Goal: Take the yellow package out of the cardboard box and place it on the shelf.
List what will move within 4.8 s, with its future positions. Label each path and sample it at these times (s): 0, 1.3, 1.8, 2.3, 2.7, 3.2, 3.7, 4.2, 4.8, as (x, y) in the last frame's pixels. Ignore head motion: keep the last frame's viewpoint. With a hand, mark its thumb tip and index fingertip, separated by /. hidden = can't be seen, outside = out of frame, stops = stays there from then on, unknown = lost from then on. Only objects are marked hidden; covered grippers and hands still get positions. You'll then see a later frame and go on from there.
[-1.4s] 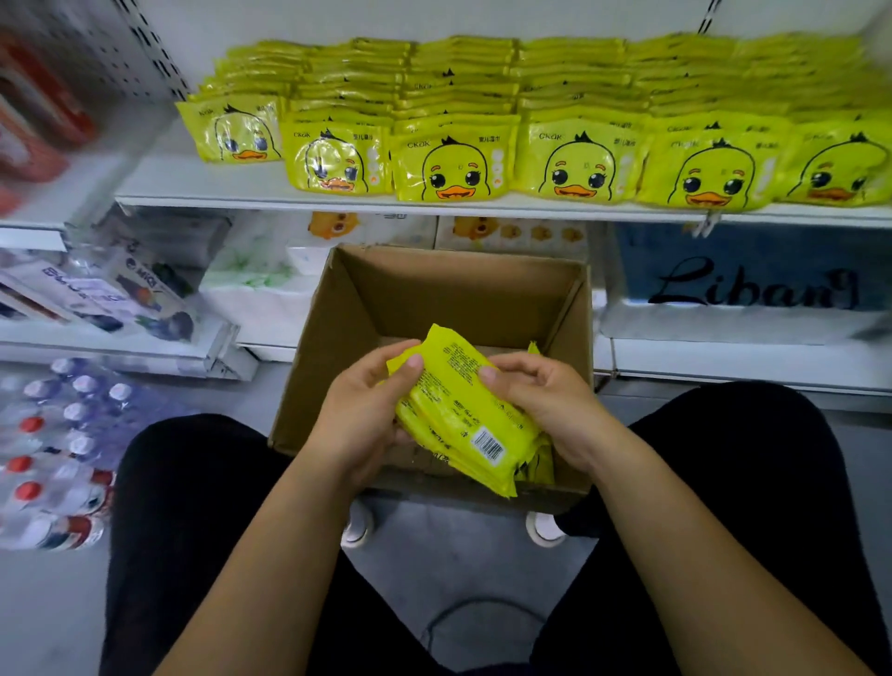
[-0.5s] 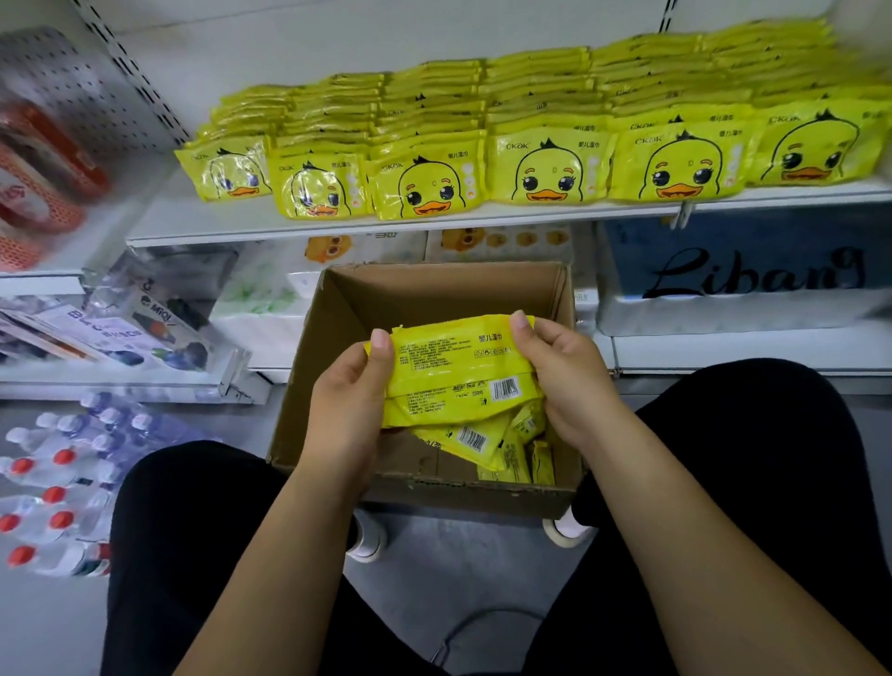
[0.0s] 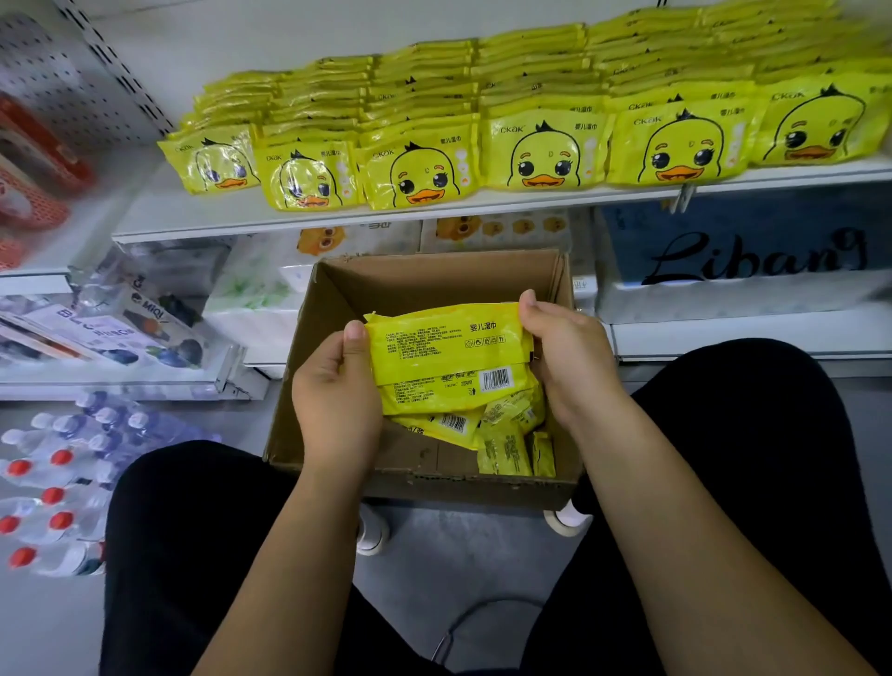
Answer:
yellow duck wipes pack: (449, 355) (318, 252) (228, 221) (212, 176) (226, 206) (207, 155) (205, 176) (214, 173) (214, 173)
yellow duck wipes pack: (439, 422) (314, 341) (248, 301) (196, 270) (196, 261) (146, 230) (148, 231) (297, 265) (431, 305)
left hand: (348, 319)/(381, 352) (219, 256)/(255, 314) (147, 237)/(196, 277) (78, 194)/(164, 226) (128, 185)/(156, 219) (108, 218)/(97, 219) (111, 218)/(103, 223) (266, 254)/(281, 257) (371, 279)/(402, 289)
right hand: (514, 285)/(503, 296) (361, 226)/(363, 211) (209, 171)/(206, 159) (190, 85)/(207, 112) (184, 190)/(188, 171) (185, 154)/(191, 118) (180, 171)/(195, 139) (318, 270)/(323, 252) (476, 259)/(475, 273)

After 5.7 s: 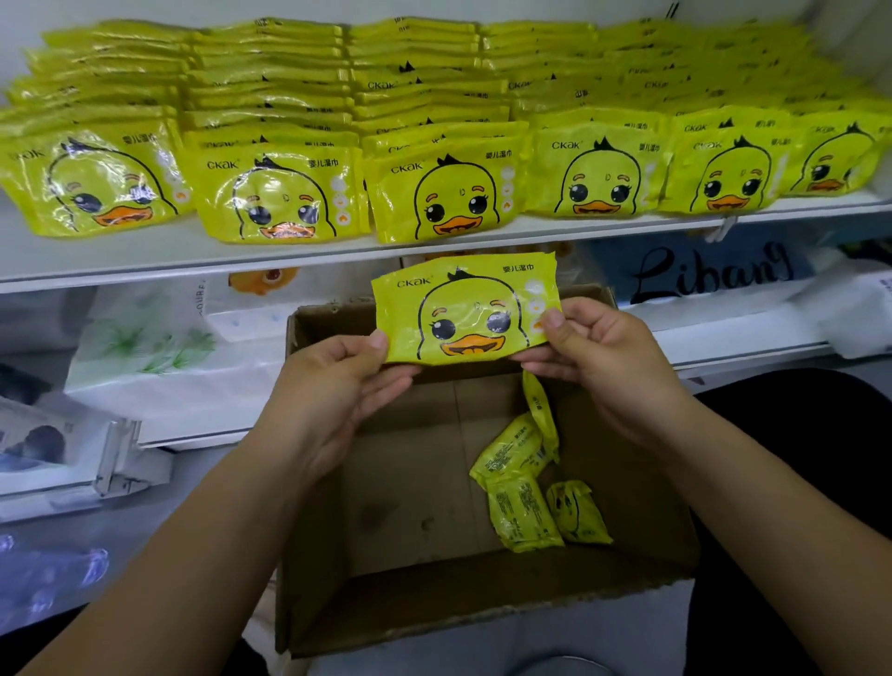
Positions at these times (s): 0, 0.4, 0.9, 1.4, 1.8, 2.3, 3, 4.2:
yellow duck wipes pack: (467, 309) (415, 302) (293, 279) (57, 190) (87, 200) (94, 195) stops
yellow duck wipes pack: (541, 414) (541, 414) (541, 414) (541, 414) (541, 414) (541, 414) (534, 396) (485, 515)
yellow duck wipes pack: (521, 512) (521, 512) (521, 512) (521, 512) (521, 512) (521, 512) (521, 512) (528, 531)
left hand: (382, 337)/(391, 345) (305, 307)/(306, 317) (191, 288)/(182, 298) (88, 311)/(54, 292) (114, 295)/(58, 265) (197, 297)/(166, 287) (348, 387)/(293, 375) (350, 387)/(290, 372)
right hand: (545, 315)/(535, 319) (511, 351)/(513, 324) (312, 285)/(326, 253) (80, 183)/(73, 122) (94, 187)/(95, 135) (162, 227)/(164, 177) (520, 427)/(554, 404) (497, 490)/(502, 481)

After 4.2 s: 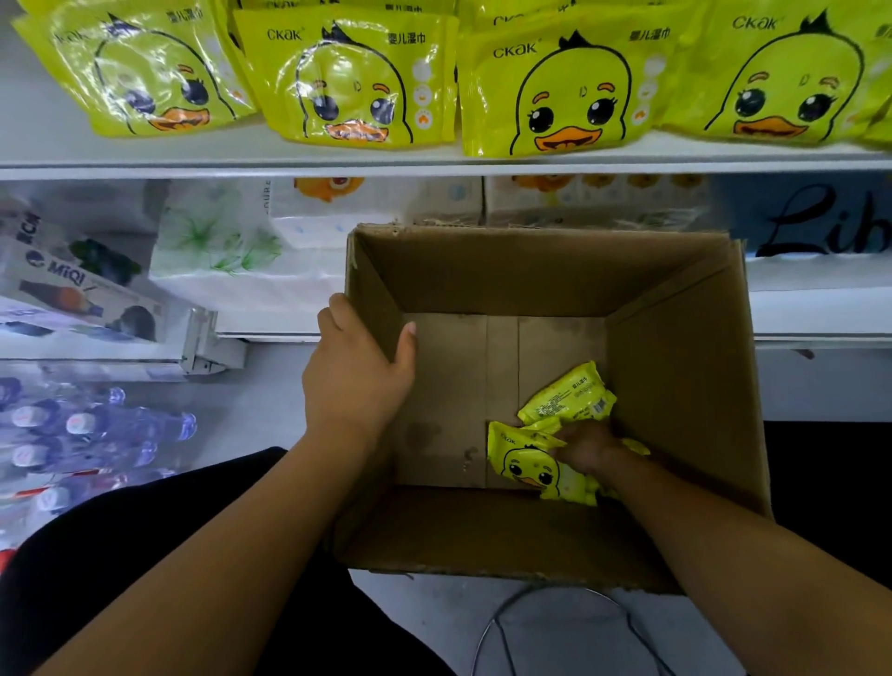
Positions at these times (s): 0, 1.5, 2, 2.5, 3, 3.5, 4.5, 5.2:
yellow duck wipes pack: (530, 457) (788, 341) (771, 427) (730, 418) (606, 334) (370, 297) (117, 87) (129, 82)
yellow duck wipes pack: (571, 482) (741, 483) (770, 511) (710, 502) (542, 472) (230, 379) outside (106, 288)
left hand: (411, 321)/(350, 296) (778, 491)/(686, 396) (726, 457)/(733, 449) (637, 442)/(663, 409) (480, 418)/(510, 401) (175, 265)/(267, 307) outside (139, 269)/(145, 236)
right hand: (547, 437)/(553, 428) outside outside/(842, 335) (865, 385)/(806, 378) (768, 316)/(722, 308) (466, 333)/(465, 200) (138, 109)/(103, 8) (193, 185)/(209, 150)

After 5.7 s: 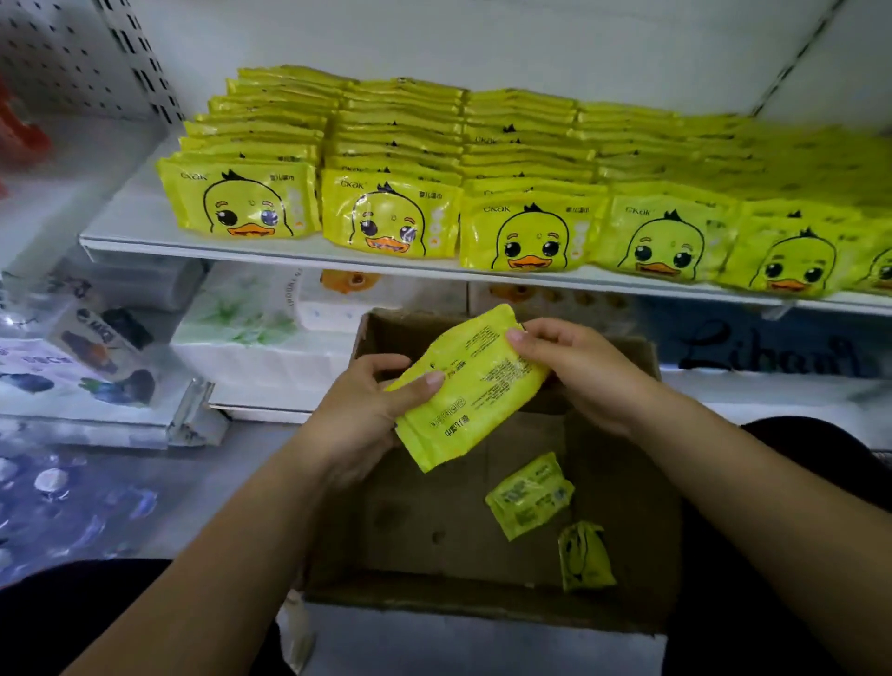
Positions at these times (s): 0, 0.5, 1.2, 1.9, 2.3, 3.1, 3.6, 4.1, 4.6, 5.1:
yellow duck wipes pack: (467, 386) (507, 341) (527, 343) (615, 369) (661, 370) (693, 296) (675, 250) (666, 250) stops
left hand: (440, 379)/(423, 361) (441, 309)/(468, 324) (466, 351)/(488, 356) (531, 393)/(516, 401) (671, 366)/(659, 358) (684, 320)/(651, 272) (660, 256)/(634, 211) (663, 257)/(629, 203) (535, 465)/(509, 475) (457, 504)/(451, 548)
right hand: (510, 336)/(500, 343) (568, 287)/(565, 316) (602, 323)/(576, 326) (710, 366)/(704, 352) (705, 434)/(686, 401) (729, 293)/(752, 248) (687, 261)/(751, 210) (695, 279)/(765, 236) (557, 469)/(552, 437) (523, 505)/(508, 464)

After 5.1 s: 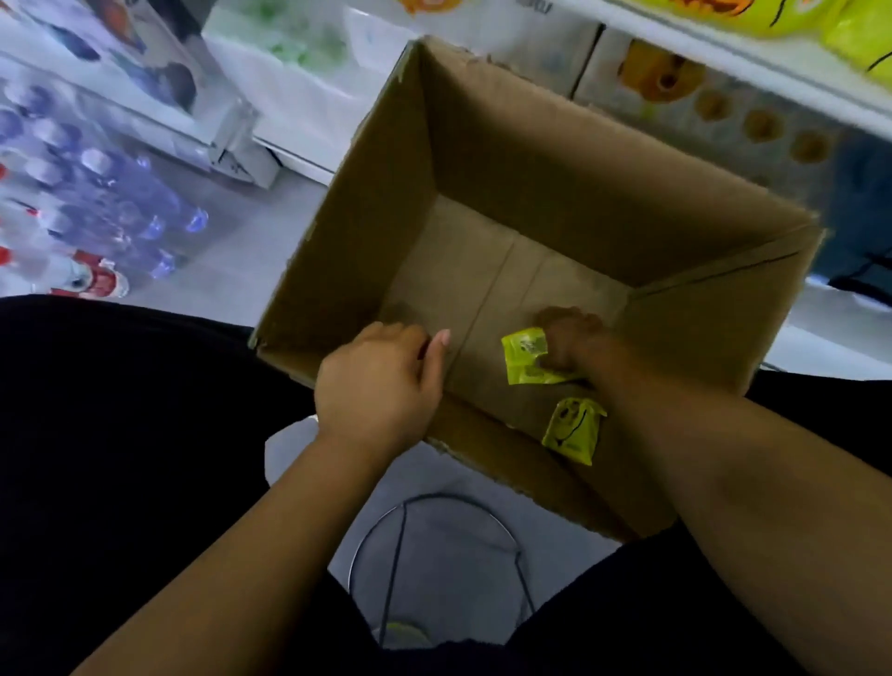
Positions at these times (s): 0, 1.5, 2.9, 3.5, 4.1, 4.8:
yellow duck wipes pack: (537, 355) (508, 351) outside outside outside outside
yellow duck wipes pack: (573, 429) (497, 395) outside outside outside outside
left hand: (439, 330)/(417, 370) (440, 326)/(409, 367) outside outside outside outside
right hand: (533, 361)/(538, 316) (495, 339)/(497, 351) outside outside outside outside

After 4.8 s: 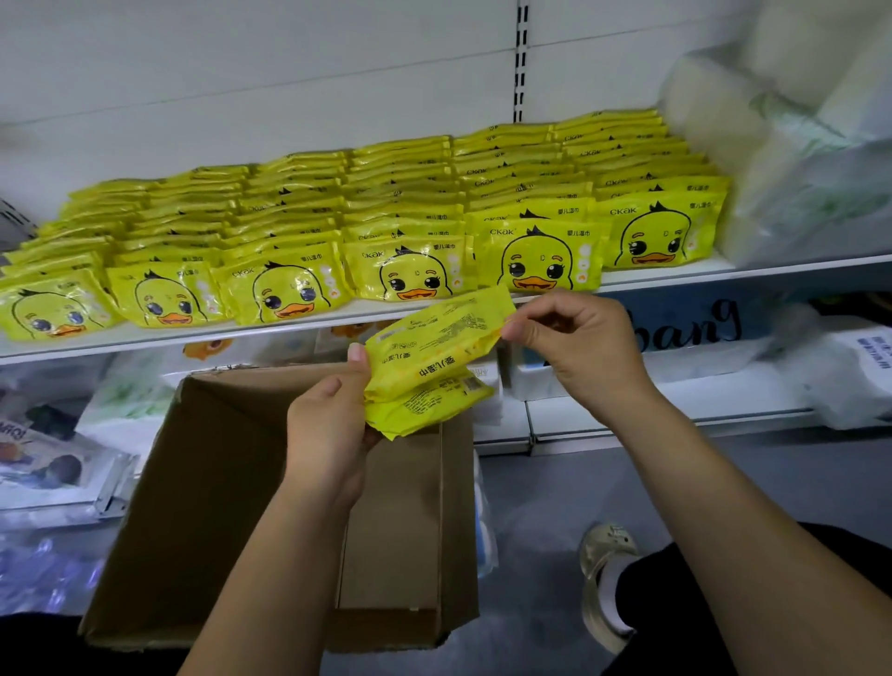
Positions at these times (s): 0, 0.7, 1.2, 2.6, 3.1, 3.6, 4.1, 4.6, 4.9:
yellow duck wipes pack: (436, 342) (492, 378) (537, 352) (586, 263) (645, 300) (703, 236) (682, 239) (686, 240) (679, 227)
yellow duck wipes pack: (429, 401) (420, 448) (458, 417) (614, 341) (711, 354) (728, 323) (710, 303) stops
left hand: (364, 346)/(389, 367) (416, 350)/(434, 379) (453, 317)/(465, 353) (595, 262)/(584, 269) (625, 276)/(591, 278) (687, 251)/(670, 206) (662, 258)/(659, 199) (661, 270)/(710, 214) (662, 258)/(699, 194)
right hand: (502, 327)/(508, 320) (539, 277)/(539, 308) (614, 251)/(588, 284) (713, 253)/(677, 249) (717, 271)/(704, 272) (715, 270)/(723, 286) (697, 273)/(711, 256) (714, 289)/(733, 247) (718, 289)/(744, 246)

